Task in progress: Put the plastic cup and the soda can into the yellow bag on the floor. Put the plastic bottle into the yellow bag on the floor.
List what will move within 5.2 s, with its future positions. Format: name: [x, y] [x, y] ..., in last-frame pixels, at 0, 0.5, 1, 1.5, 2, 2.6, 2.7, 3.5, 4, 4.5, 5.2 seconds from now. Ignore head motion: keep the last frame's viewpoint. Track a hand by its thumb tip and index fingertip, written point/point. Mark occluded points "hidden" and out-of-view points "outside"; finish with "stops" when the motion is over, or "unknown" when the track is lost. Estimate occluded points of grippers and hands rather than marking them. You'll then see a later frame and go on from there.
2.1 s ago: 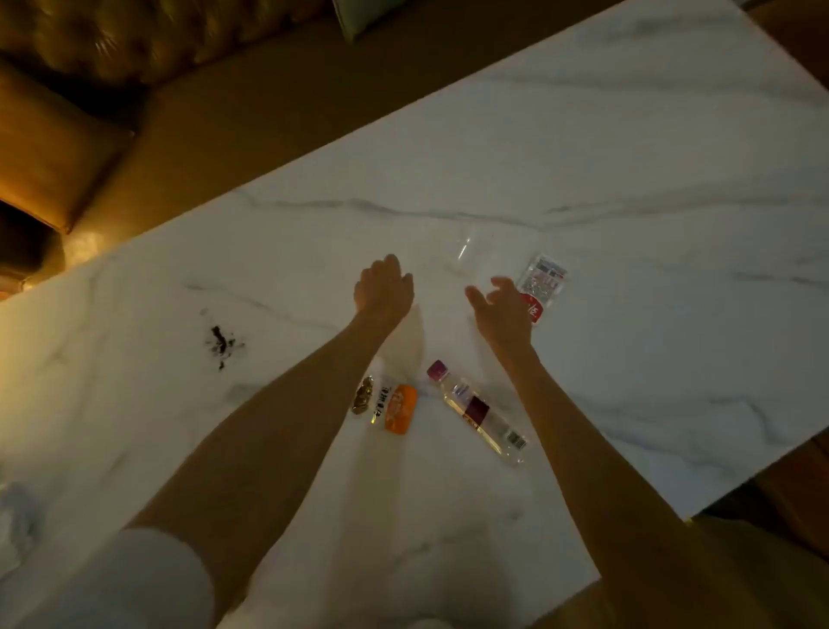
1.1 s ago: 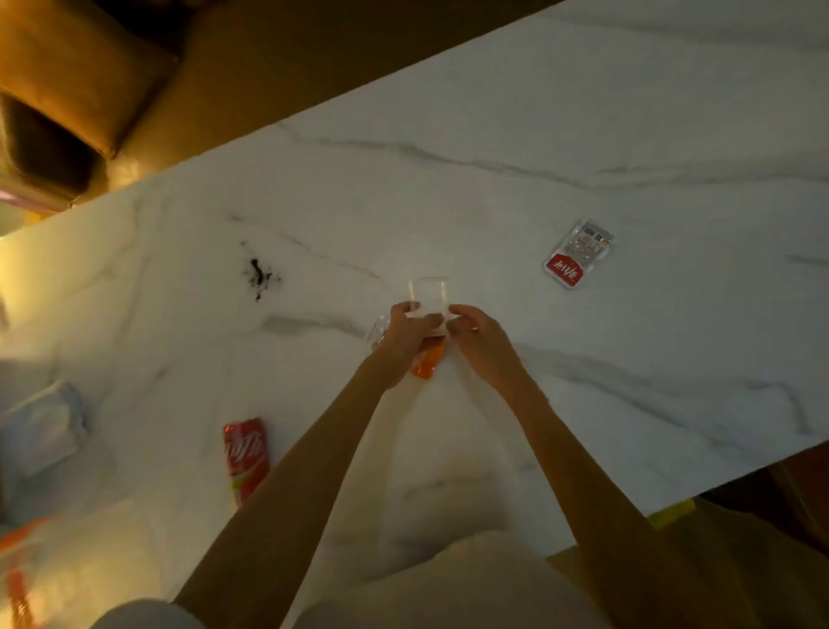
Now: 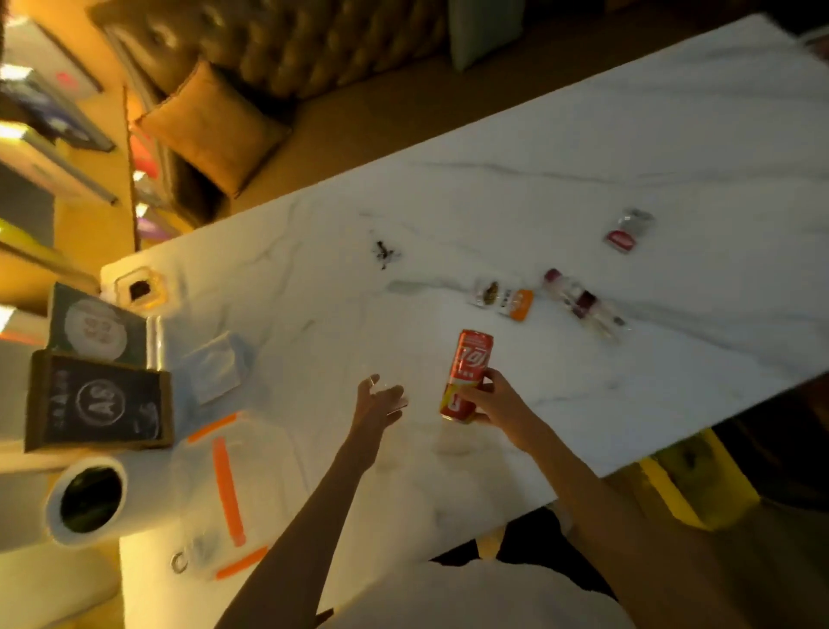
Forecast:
clear plastic cup: [392, 389] [775, 418] outside [788, 465] [684, 457] [702, 454] stops
red soda can: [466, 375] outside outside outside [710, 484] [713, 469] stops
left hand: [407, 391]/[387, 379] [783, 443]/[748, 412] outside [798, 478]/[768, 474] [691, 461]/[676, 456] [690, 462]/[704, 450] [697, 469]/[709, 453] outside [661, 381]/[625, 366] [561, 281]/[551, 285] [555, 274]/[547, 280]
right hand: [457, 392]/[469, 374] outside outside [810, 513]/[815, 519] [698, 478]/[704, 483] [704, 477]/[713, 477] [713, 483]/[731, 481] outside [730, 361]/[712, 330] [634, 328]/[640, 327] [627, 313]/[636, 315]

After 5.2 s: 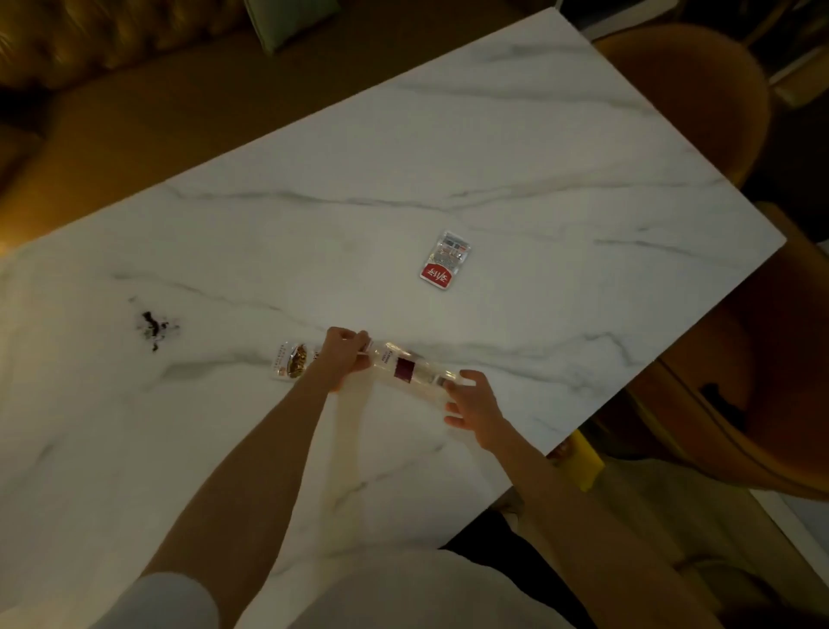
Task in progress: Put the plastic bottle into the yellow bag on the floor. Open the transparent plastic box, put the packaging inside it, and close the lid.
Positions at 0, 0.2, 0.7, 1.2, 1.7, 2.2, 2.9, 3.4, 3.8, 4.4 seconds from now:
clear plastic bottle with purple cap: [411, 370] [446, 379] [680, 450] [777, 532] [671, 505] [579, 465] [543, 460] [571, 470] [571, 470] hidden
left hand: [370, 337]/[363, 343] [389, 358]/[392, 358] [616, 412]/[621, 427] [736, 494]/[725, 492] [656, 475]/[641, 463] [575, 456]/[565, 441] [533, 442]/[539, 437] [578, 453]/[579, 442] [676, 508]/[678, 491] [565, 515]/[540, 477]
right hand: [442, 382]/[456, 376] [491, 388]/[497, 379] [756, 473]/[719, 477] outside/[807, 554] [708, 535]/[702, 531] [598, 486]/[600, 485] [564, 478]/[567, 480] [615, 485]/[616, 483] [717, 534]/[712, 526] [647, 521]/[652, 476]

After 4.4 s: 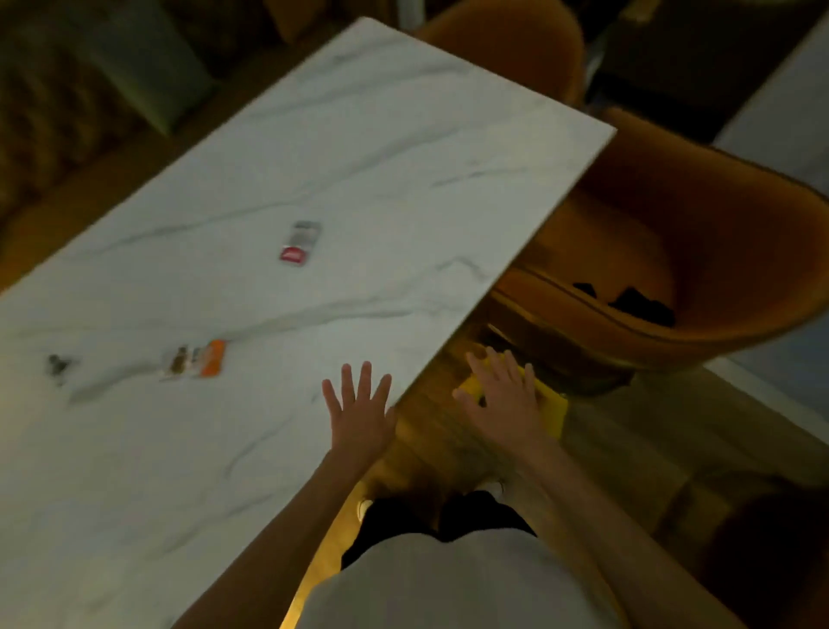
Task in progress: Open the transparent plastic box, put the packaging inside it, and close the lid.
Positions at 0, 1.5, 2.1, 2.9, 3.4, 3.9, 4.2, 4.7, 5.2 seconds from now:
transparent plastic box with orange latches: hidden outside outside [188, 431] [233, 417] [250, 424] [255, 421] [272, 430] [272, 430]
transparent lid with orange handle: hidden outside outside [154, 430] [202, 413] [217, 423] [219, 422] [200, 429] [53, 458]
left hand: [395, 406]/[383, 385] outside outside [113, 484]/[106, 472] [152, 464]/[155, 459] [165, 486]/[177, 482] [155, 498]/[152, 480] [140, 501]/[146, 481] outside
right hand: [458, 387]/[472, 353] outside outside [208, 381]/[225, 378] [238, 367]/[256, 372] [273, 360]/[281, 381] [276, 358]/[276, 346] [271, 369]/[247, 360] [112, 389]/[116, 387]

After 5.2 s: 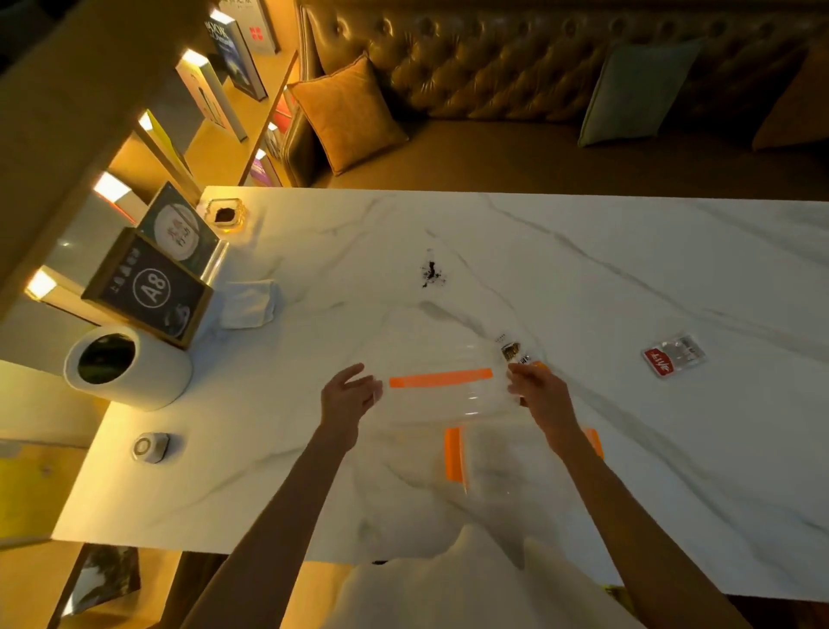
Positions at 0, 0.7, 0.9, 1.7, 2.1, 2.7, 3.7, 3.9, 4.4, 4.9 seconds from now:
orange and white food packet: [518, 355] [518, 355] [518, 355] [517, 362] [517, 361] [514, 360] [663, 348] [647, 357] [570, 344] [519, 421]
red and silver food packet: [672, 355] [672, 355] [672, 355] [672, 355] [672, 355] [672, 355] [672, 355] [651, 375] [590, 365] hidden
transparent lid with orange handle: [440, 379] [411, 391] stops
left hand: [376, 388]/[369, 372] [359, 405]/[360, 386] [379, 374]/[379, 371] [487, 341]/[484, 338] [485, 344]/[482, 337] [494, 348]/[489, 349] [651, 359]/[649, 359] [648, 352]/[637, 358] [550, 336]/[543, 330] [484, 429]/[491, 416]
right hand: [513, 374]/[509, 369] [466, 383]/[466, 380] [509, 353]/[509, 359] [556, 375]/[560, 384] [544, 374]/[544, 383] [543, 365]/[544, 364] [686, 342]/[690, 349] [674, 352]/[673, 354] [609, 349]/[607, 340] [561, 420]/[548, 411]

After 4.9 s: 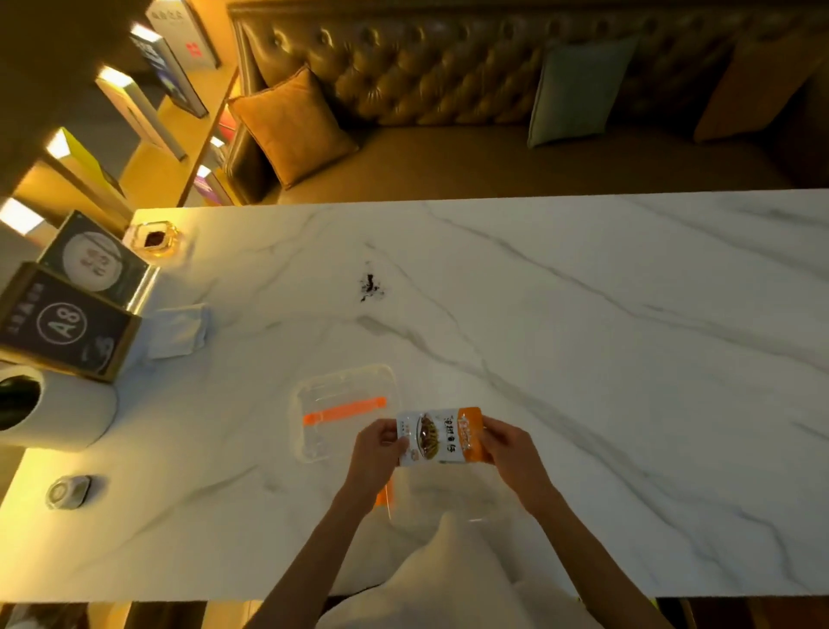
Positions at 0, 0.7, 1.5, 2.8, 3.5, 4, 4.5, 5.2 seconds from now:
orange and white food packet: [440, 436] [454, 471] stops
transparent plastic box with orange latches: [448, 489] [448, 489] [448, 489] [448, 489] [448, 489] [448, 489] [448, 489] [453, 470]
transparent lid with orange handle: [345, 411] [345, 411] [345, 411] [344, 408] [355, 344] [461, 440] [445, 459] [453, 461]
left hand: [403, 447]/[410, 433] [427, 486]/[434, 479] [434, 478]/[433, 476] [288, 425]/[285, 424] [272, 349]/[285, 353] [395, 452]/[391, 438] [387, 480]/[388, 469] [397, 493]/[388, 472]
right hand: [480, 432]/[465, 424] [471, 484]/[476, 479] [463, 479]/[469, 477] [379, 394]/[388, 381] [417, 321]/[409, 330] [538, 457]/[531, 431] [527, 464]/[509, 439] [526, 464]/[520, 471]

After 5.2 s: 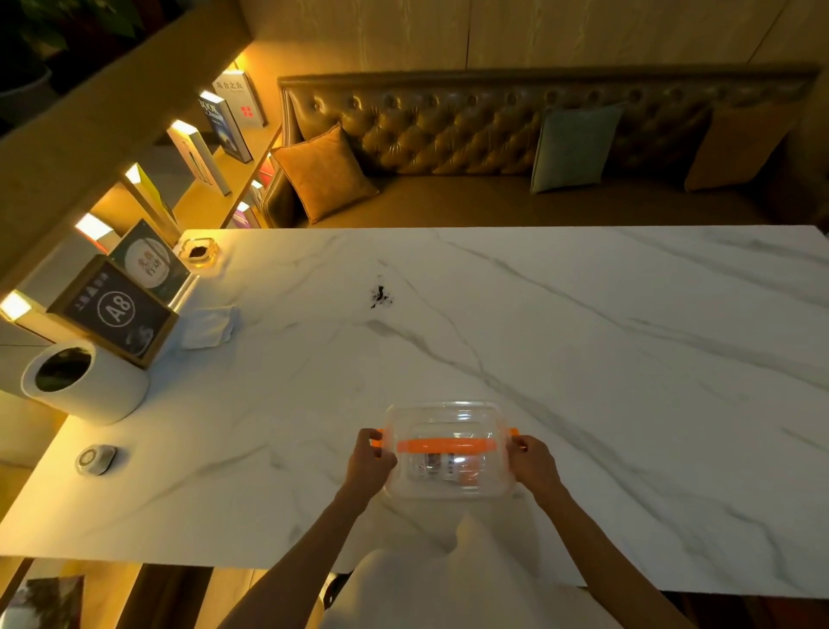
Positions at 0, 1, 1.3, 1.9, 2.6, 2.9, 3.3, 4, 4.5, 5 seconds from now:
orange and white food packet: [444, 464] [444, 464] [444, 464] [446, 460] [284, 450] [201, 445] [178, 437] [140, 432] stops
transparent plastic box with orange latches: [446, 458] [448, 458] [446, 455] [446, 456] [274, 444] [190, 442] [170, 432] [134, 427] stops
transparent lid with orange handle: [446, 446] [446, 447] [446, 444] [445, 443] [264, 437] [178, 434] [160, 425] [124, 422] stops
left hand: [390, 460]/[383, 443] [395, 454]/[383, 450] [398, 455]/[382, 449] [393, 459]/[385, 443] [236, 487]/[202, 480] [125, 465]/[88, 478] [129, 453]/[70, 432] [122, 463]/[108, 446] [117, 455]/[105, 435] [213, 440]/[211, 417]
right hand: [511, 441]/[507, 451] [492, 447]/[510, 449] [503, 447]/[515, 434] [498, 443]/[500, 432] [315, 400]/[299, 378] [230, 389]/[221, 373] [186, 371]/[182, 361] [116, 426]/[135, 409] [105, 423]/[128, 402] [254, 394]/[284, 375]

